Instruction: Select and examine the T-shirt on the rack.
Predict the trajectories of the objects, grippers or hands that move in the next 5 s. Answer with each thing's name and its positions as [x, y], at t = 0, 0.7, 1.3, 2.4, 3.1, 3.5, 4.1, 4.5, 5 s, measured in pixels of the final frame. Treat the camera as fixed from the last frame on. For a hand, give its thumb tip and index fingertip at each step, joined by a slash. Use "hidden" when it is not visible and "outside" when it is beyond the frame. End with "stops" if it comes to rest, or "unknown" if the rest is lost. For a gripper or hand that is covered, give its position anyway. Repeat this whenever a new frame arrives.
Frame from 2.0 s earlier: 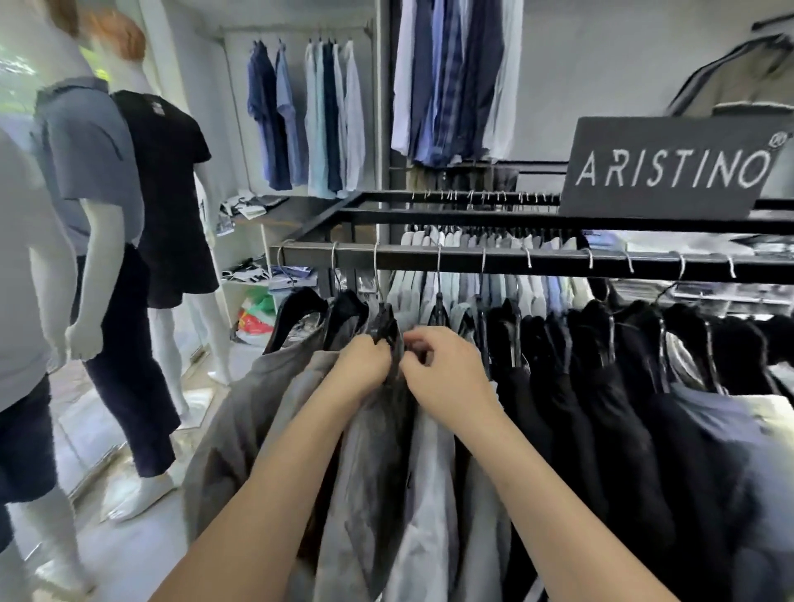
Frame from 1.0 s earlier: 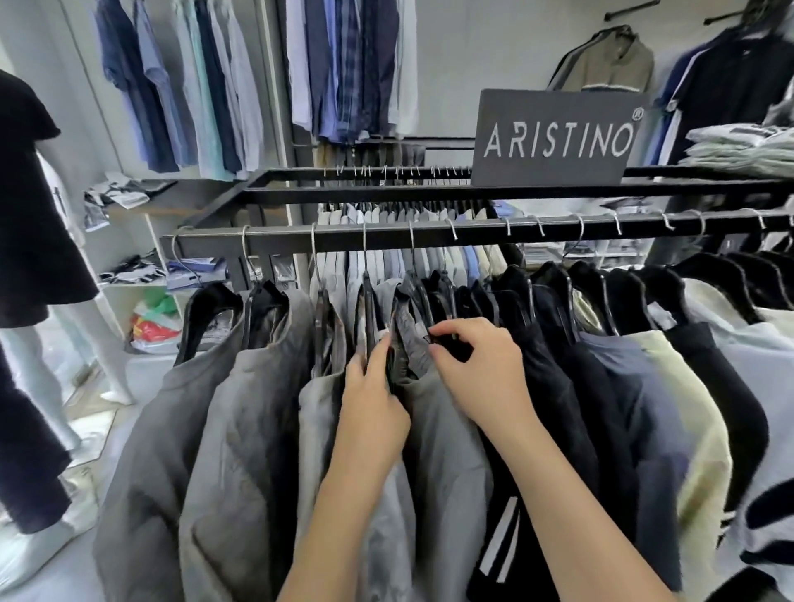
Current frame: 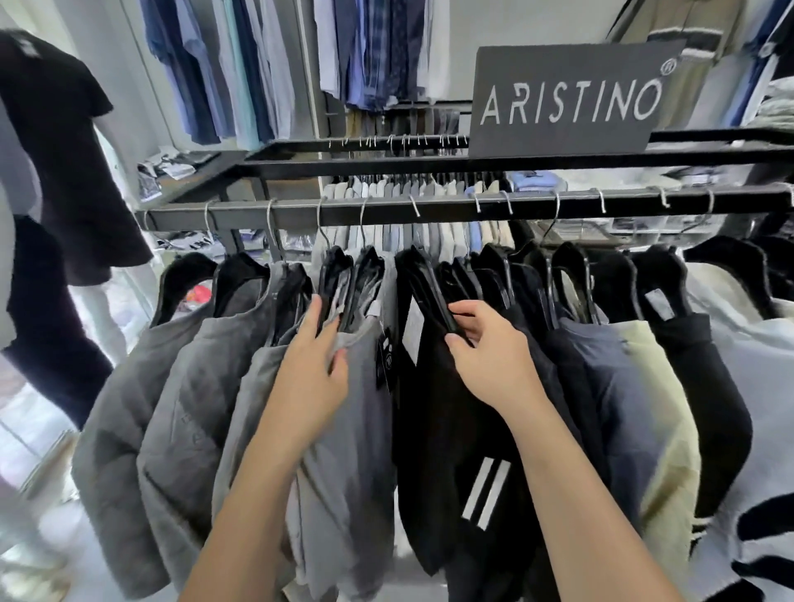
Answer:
black alo T-shirt with striped sleeves: [453, 434] [446, 459] [450, 418] outside outside outside outside outside outside
black RELOAD T-shirt: hidden hidden [517, 439] [535, 520] stops
gray T-shirt with black tag: [347, 459] [369, 387] stops
left hand: [342, 346]/[338, 313] [425, 345]/[411, 307] [358, 346]/[385, 298] outside/[258, 577] outside outside outside outside outside
right hand: [451, 335]/[449, 305] [453, 368]/[424, 326] [482, 350]/[481, 305] [447, 407]/[417, 368] outside outside [307, 581]/[322, 579] [347, 488]/[296, 485] [319, 463]/[308, 469]

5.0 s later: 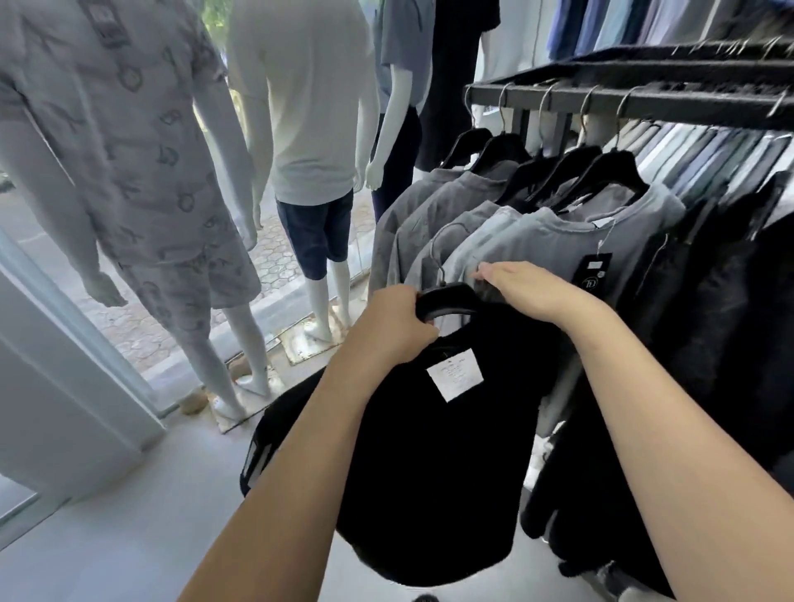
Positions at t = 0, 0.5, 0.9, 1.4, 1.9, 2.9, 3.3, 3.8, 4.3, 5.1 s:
black alo T-shirt with striped sleeves: [428, 447] [498, 364] [543, 326] [555, 331] [559, 289] stops
black RELOAD T-shirt: [621, 427] [621, 427] [621, 427] [620, 338] [594, 338] [580, 321] [577, 347] [518, 386] [430, 478] [426, 555]
black subtly patterned T-shirt: hidden hidden hidden hidden [667, 370] [673, 366] [692, 399] stops
left hand: [426, 325]/[425, 323] [546, 243]/[554, 244] [622, 163]/[623, 174] [629, 187]/[622, 190] [658, 243]/[687, 192] [650, 223]/[677, 157] [620, 276]/[644, 221] [486, 310]/[515, 276] [366, 396]/[394, 363] [416, 472]/[405, 487]
right hand: [478, 262]/[473, 277] [584, 215]/[597, 195] [635, 152]/[629, 153] [668, 198]/[671, 181] [738, 250]/[729, 232] [763, 253]/[753, 232] [726, 277]/[701, 253] [705, 279]/[688, 274] [479, 374]/[486, 363] [401, 504]/[379, 479]

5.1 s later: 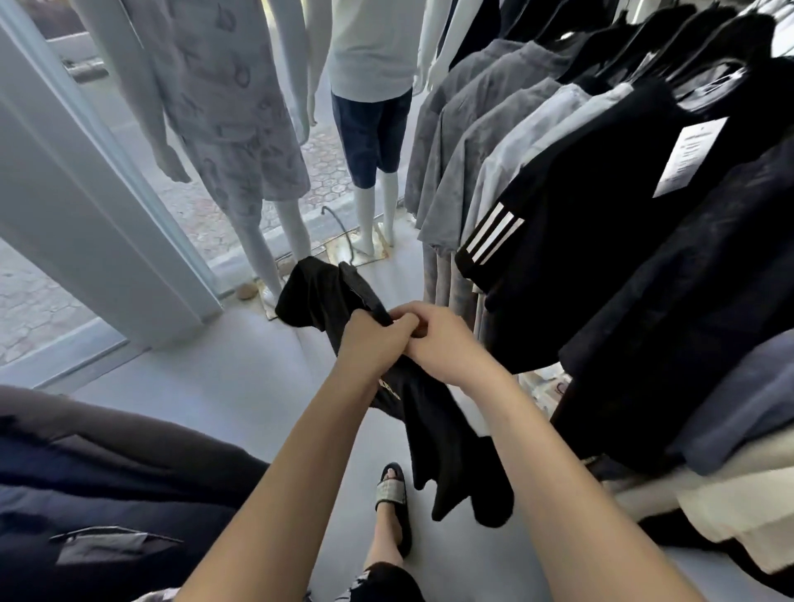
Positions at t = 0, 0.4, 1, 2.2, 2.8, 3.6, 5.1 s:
black RELOAD T-shirt: [416, 397] [369, 427] [396, 393] [609, 259] [607, 225] stops
black subtly patterned T-shirt: [682, 285] [682, 285] [682, 285] [682, 285] [651, 236] [649, 216] [473, 415]
black T-shirt with black picture tag: hidden hidden [789, 285] hidden [762, 305] [777, 316] outside
left hand: [415, 318]/[404, 334] [346, 330]/[352, 326] [410, 286]/[415, 282] [729, 107]/[723, 112] [770, 138]/outside [768, 115]/outside [407, 321]/[463, 281]
right hand: [397, 341]/[382, 320] [415, 329]/[410, 315] [515, 271]/[531, 270] [745, 75]/[747, 69] outside outside [550, 277]/[541, 266]

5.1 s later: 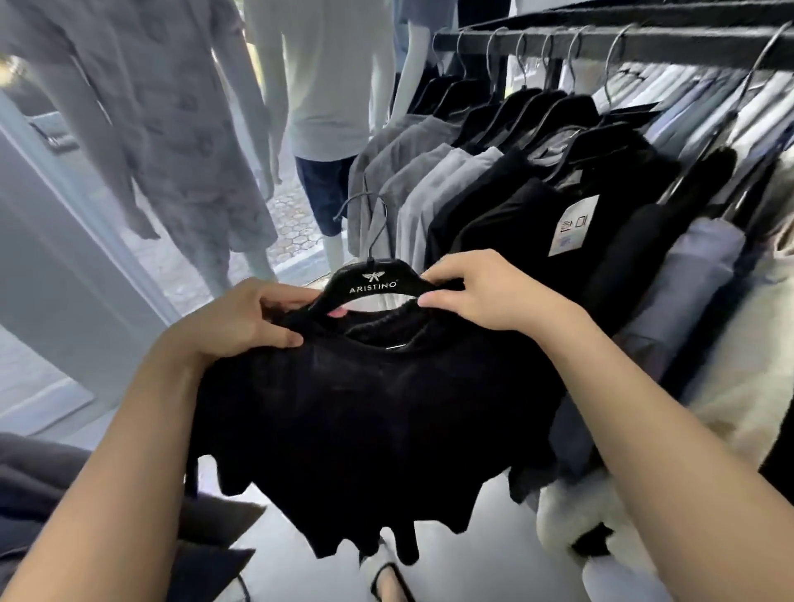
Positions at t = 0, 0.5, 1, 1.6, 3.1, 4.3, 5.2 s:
black subtly patterned T-shirt: [378, 428] [390, 421] [377, 430] [277, 496] [518, 269] [523, 249] [523, 249]
black T-shirt with black picture tag: [627, 273] [627, 273] [627, 273] [627, 273] [627, 273] [561, 286] [596, 310]
slate gray Nike T-shirt: [670, 310] [670, 310] [670, 310] [670, 310] [670, 310] [664, 333] [623, 279]
beige alo T-shirt: [738, 372] [738, 372] [738, 372] [738, 372] [738, 372] hidden [776, 403]
left hand: [302, 345]/[342, 309] [300, 346]/[311, 311] [348, 339]/[360, 346] [249, 412]/[265, 407] [590, 120]/[587, 132] [642, 185]/[650, 189] [694, 203]/[727, 198]
right hand: [418, 302]/[416, 293] [410, 311]/[411, 313] [354, 340]/[349, 347] [322, 412]/[309, 387] [589, 93]/[646, 79] outside/[776, 189] outside

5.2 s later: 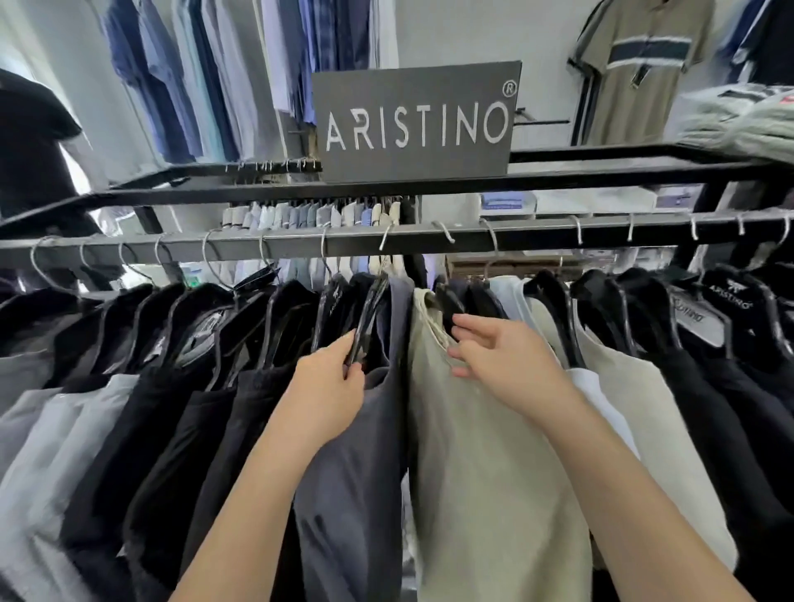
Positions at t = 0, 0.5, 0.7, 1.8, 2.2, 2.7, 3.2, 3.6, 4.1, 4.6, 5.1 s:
slate gray Nike T-shirt: [354, 472] [378, 460] [392, 479] outside outside outside outside outside outside outside [367, 513]
beige alo T-shirt: [490, 472] [505, 473] [522, 486] [491, 530] stops
left hand: [355, 360]/[372, 343] [371, 327]/[366, 356] [385, 337]/[383, 363] outside outside outside outside outside outside [348, 436]/[369, 431] [385, 317]/[377, 330]
right hand: [462, 347]/[446, 319] [453, 355]/[448, 324] [455, 359]/[461, 310] outside outside outside outside outside outside/[358, 570] [367, 399]/[371, 348] [379, 280]/[383, 289]

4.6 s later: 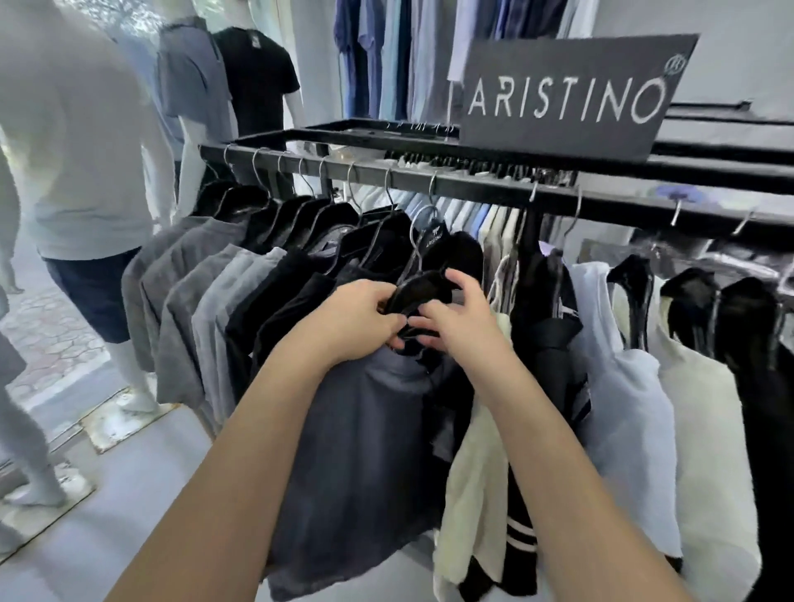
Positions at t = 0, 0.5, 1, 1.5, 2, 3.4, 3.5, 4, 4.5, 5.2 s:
slate gray Nike T-shirt: [366, 459] [386, 345] [390, 300] stops
beige alo T-shirt: [478, 472] [478, 472] [473, 370] [448, 375] [446, 383] [399, 601] outside outside outside outside
left hand: [400, 318]/[416, 321] [463, 255]/[453, 263] [500, 251]/[493, 231] [487, 294]/[496, 258] [480, 289]/[490, 255] [365, 481]/[392, 462] [312, 520]/[335, 484] outside outside outside
right hand: [424, 304]/[443, 273] [463, 218]/[469, 233] [537, 273]/[563, 272] [589, 292]/[603, 281] [598, 300]/[614, 285] [425, 434]/[416, 408] [376, 468]/[388, 469] outside outside outside/[212, 565]

